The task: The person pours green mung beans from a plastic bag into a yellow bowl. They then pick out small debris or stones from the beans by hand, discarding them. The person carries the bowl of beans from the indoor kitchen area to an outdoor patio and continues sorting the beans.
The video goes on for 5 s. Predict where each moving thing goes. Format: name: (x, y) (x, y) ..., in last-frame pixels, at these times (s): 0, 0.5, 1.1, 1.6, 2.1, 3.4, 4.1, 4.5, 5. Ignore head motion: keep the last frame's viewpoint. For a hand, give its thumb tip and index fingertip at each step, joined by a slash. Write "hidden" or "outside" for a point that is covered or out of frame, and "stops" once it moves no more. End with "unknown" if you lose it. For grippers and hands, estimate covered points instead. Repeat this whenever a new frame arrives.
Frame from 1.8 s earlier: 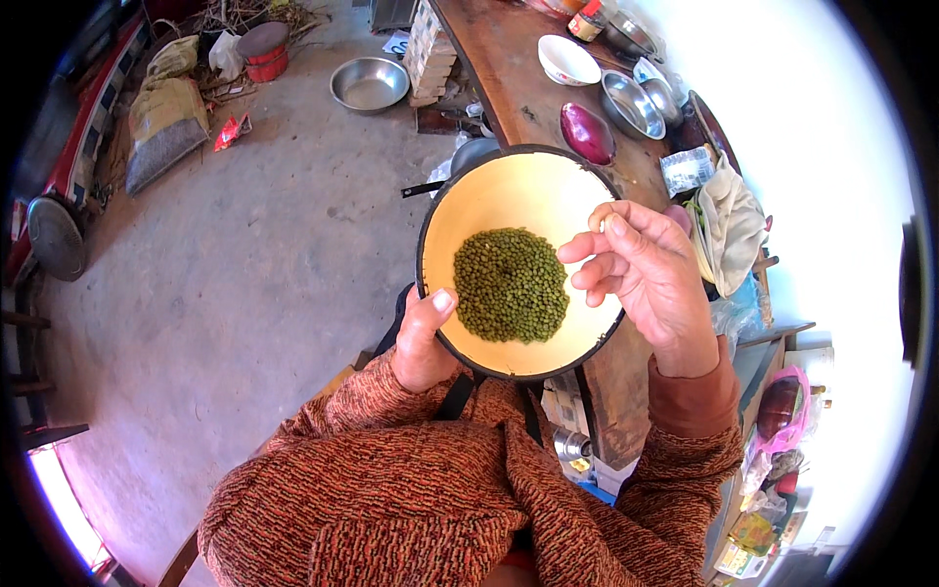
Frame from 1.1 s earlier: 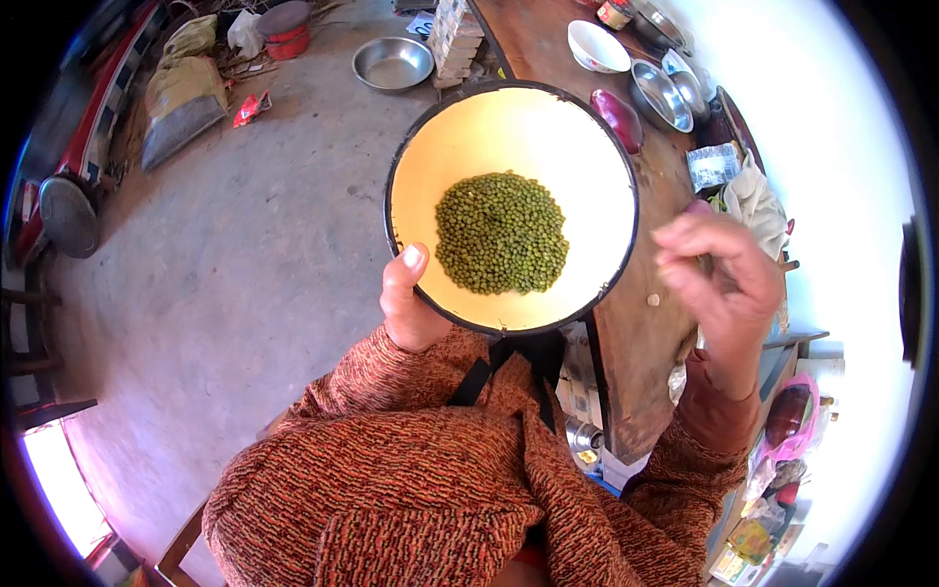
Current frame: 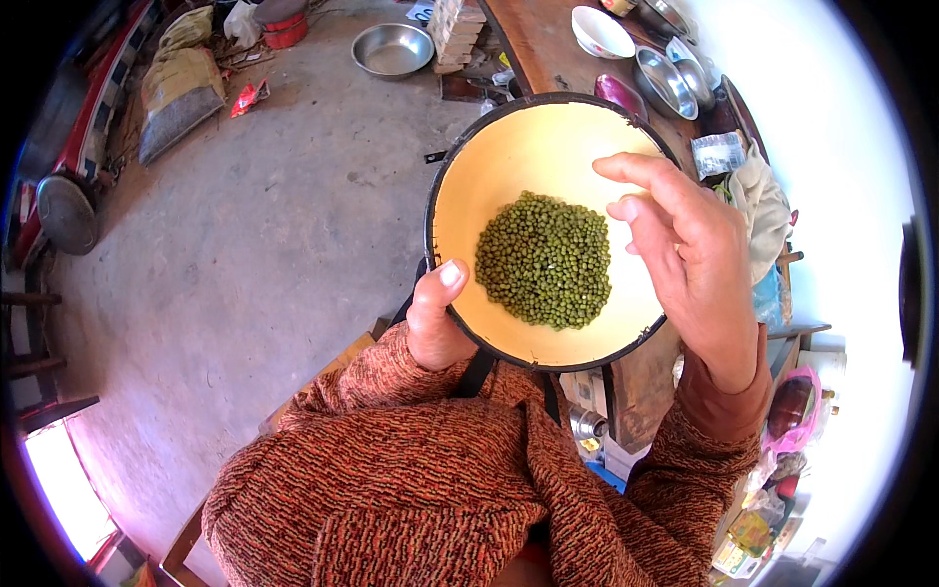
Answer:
yellow enamel bowl of mung beans: (553, 232) (513, 210) (393, 111) (455, 64) (476, 16) outside hidden hidden hidden
left hand: (454, 256)/(515, 203) (397, 232)/(468, 185) (311, 147)/(340, 120) (406, 66)/(412, 62) (444, 4)/(439, 8) outside unknown
right hand: (637, 197)/(615, 173) (718, 229)/(708, 203) (583, 285)/(607, 239) (600, 247)/(615, 207) (602, 239)/(617, 207) (517, 37)/(513, 41) outside (39, 167)/(49, 159) (35, 208)/(36, 205)

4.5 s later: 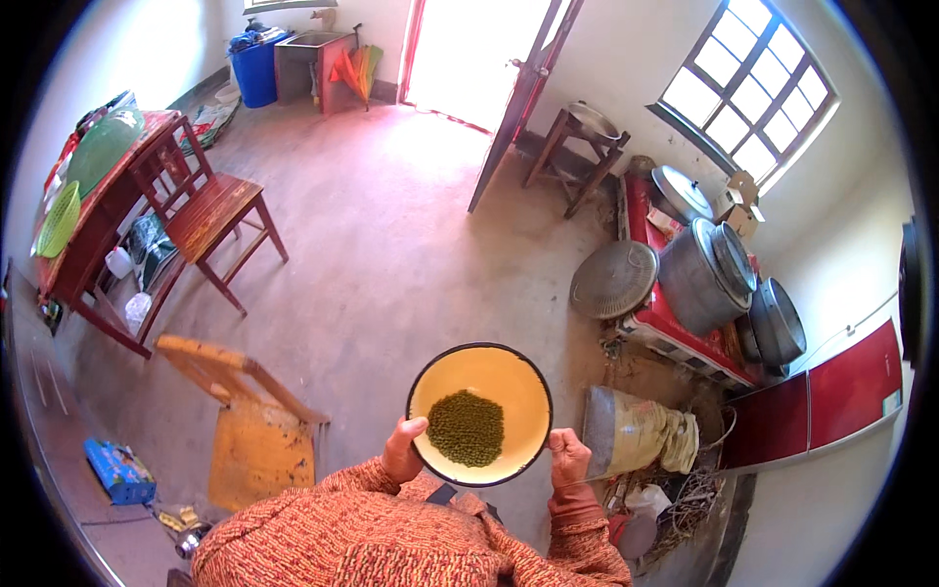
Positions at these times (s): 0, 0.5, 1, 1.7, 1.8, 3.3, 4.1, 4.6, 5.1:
yellow enamel bowl of mung beans: (480, 414) (459, 227) (419, 141) (393, 47) (394, 45) (387, 7) outside outside outside
red mesh door curtain: (472, 59) (472, 59) (472, 59) (472, 59) (472, 59) (472, 59) (472, 59) outside outside
left hand: (418, 419)/(450, 403) (413, 231)/(432, 229) (393, 137)/(398, 143) (375, 47)/(379, 51) (376, 42)/(379, 47) (377, 3)/(378, 9) outside outside outside
right hand: (554, 435)/(552, 442) (578, 330)/(581, 331) (489, 150)/(489, 145) (455, 96)/(455, 95) (453, 92)/(452, 91) (422, 28)/(421, 28) outside outside outside

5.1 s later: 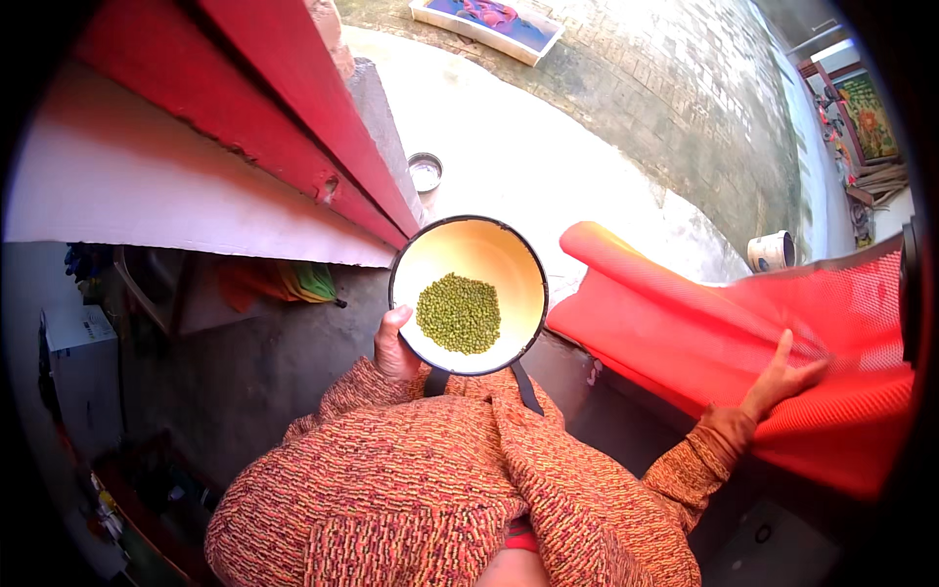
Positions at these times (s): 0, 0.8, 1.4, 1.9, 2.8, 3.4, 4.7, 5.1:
yellow enamel bowl of mung beans: (468, 295) (515, 249) (539, 156) (615, 136) (638, 116) stops
red mesh door curtain: (734, 352) (687, 415) (666, 367) (680, 448) (736, 239) stops
left hand: (400, 290)/(434, 266) (474, 246)/(498, 236) (506, 158)/(522, 154) (591, 126)/(599, 123) (617, 102)/(627, 107) (628, 106)/(639, 115) stops
right hand: (791, 319)/(828, 334) (780, 369)/(802, 414) (696, 401)/(712, 414) (650, 316)/(651, 325) (631, 135)/(632, 105) (656, 123)/(651, 114) (647, 127)/(644, 120) (672, 113)/(667, 106)

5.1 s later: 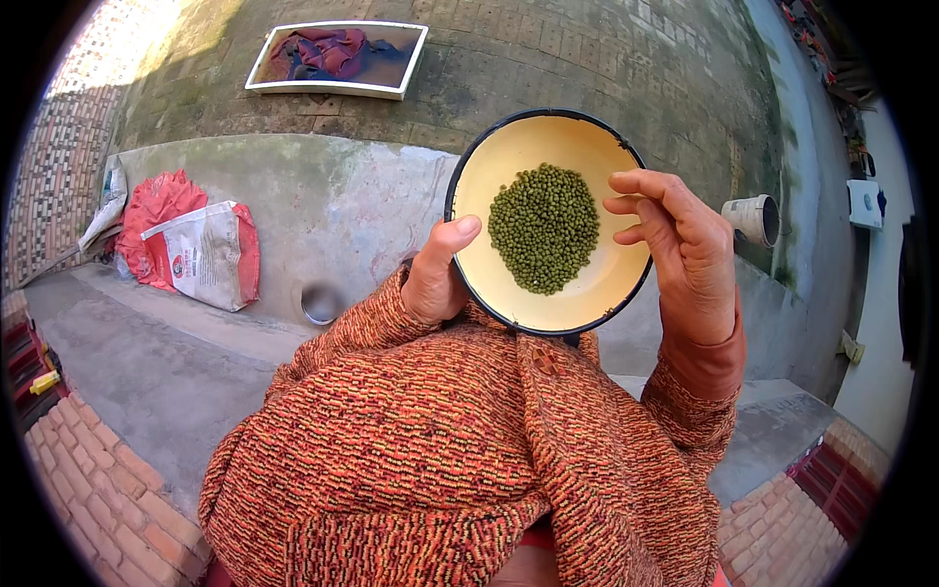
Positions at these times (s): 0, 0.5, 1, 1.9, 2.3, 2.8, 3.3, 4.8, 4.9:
left hand: (470, 210)/(526, 191) (480, 218)/(530, 190) (495, 230)/(516, 191) (474, 220)/(524, 194) (482, 228)/(525, 199) (481, 231)/(524, 202) (480, 240)/(525, 206) (482, 233)/(514, 195) (483, 232)/(514, 195)
right hand: (638, 198)/(622, 176) (597, 248)/(607, 184) (525, 249)/(516, 217) (567, 262)/(557, 247) (537, 280)/(528, 267) (550, 261)/(551, 254) (570, 259)/(573, 248) (545, 254)/(544, 237) (544, 253)/(543, 236)

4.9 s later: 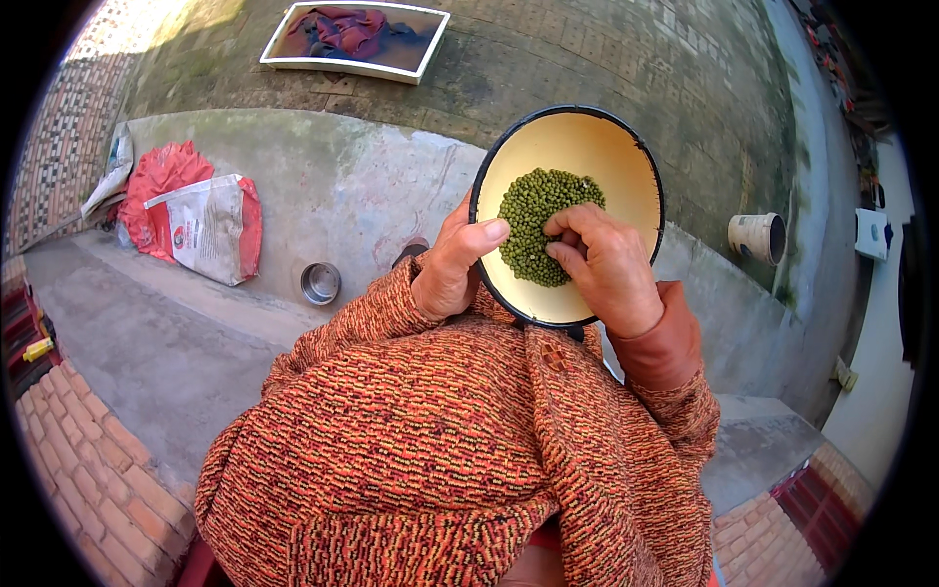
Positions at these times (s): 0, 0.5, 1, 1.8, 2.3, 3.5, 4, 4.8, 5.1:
yellow enamel bowl of mung beans: (566, 216) (569, 215) (562, 216) (546, 212) (556, 221) (556, 224) (553, 220) (541, 208) (537, 207)
left hand: (498, 221)/(530, 185) (502, 220)/(532, 181) (497, 217)/(535, 181) (482, 218)/(521, 180) (494, 235)/(520, 184) (502, 241)/(521, 176) (497, 238)/(520, 179) (473, 218)/(508, 183) (471, 216)/(509, 178)
right hand: (556, 248)/(556, 230) (558, 243)/(562, 231) (607, 218)/(607, 213) (616, 192)/(619, 177) (577, 195)/(584, 190) (580, 201)/(585, 194) (619, 188)/(614, 188) (716, 119)/(719, 100) (549, 244)/(540, 169)

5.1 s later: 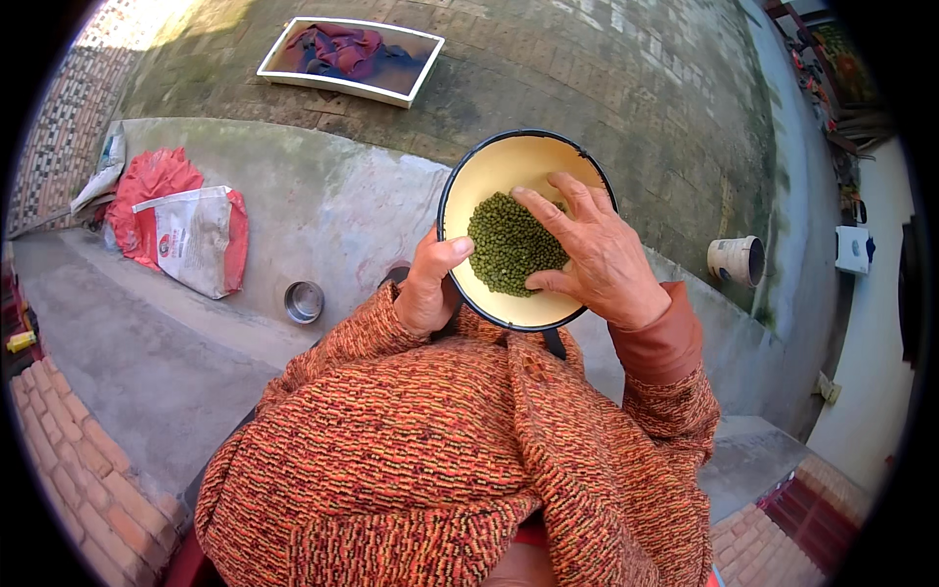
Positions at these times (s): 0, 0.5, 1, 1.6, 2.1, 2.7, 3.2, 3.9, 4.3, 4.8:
yellow enamel bowl of mung beans: (527, 230) (530, 238) (535, 242) (542, 243) (542, 244) (546, 246) (547, 247) (532, 233) (538, 237) (541, 245)
left hand: (464, 238)/(499, 203) (459, 236)/(507, 214) (459, 243)/(513, 209) (472, 249)/(516, 222) (462, 244)/(518, 207) (475, 255)/(516, 221) (476, 254)/(516, 217) (454, 233)/(510, 201) (461, 235)/(510, 207) (482, 245)/(513, 220)
right hand: (537, 266)/(530, 194) (567, 226)/(548, 206) (592, 253)/(579, 229) (543, 281)/(522, 258) (585, 245)/(569, 223) (515, 269)/(512, 255) (533, 265)/(542, 260) (650, 202)/(654, 193) (686, 215)/(706, 182) (514, 283)/(501, 256)

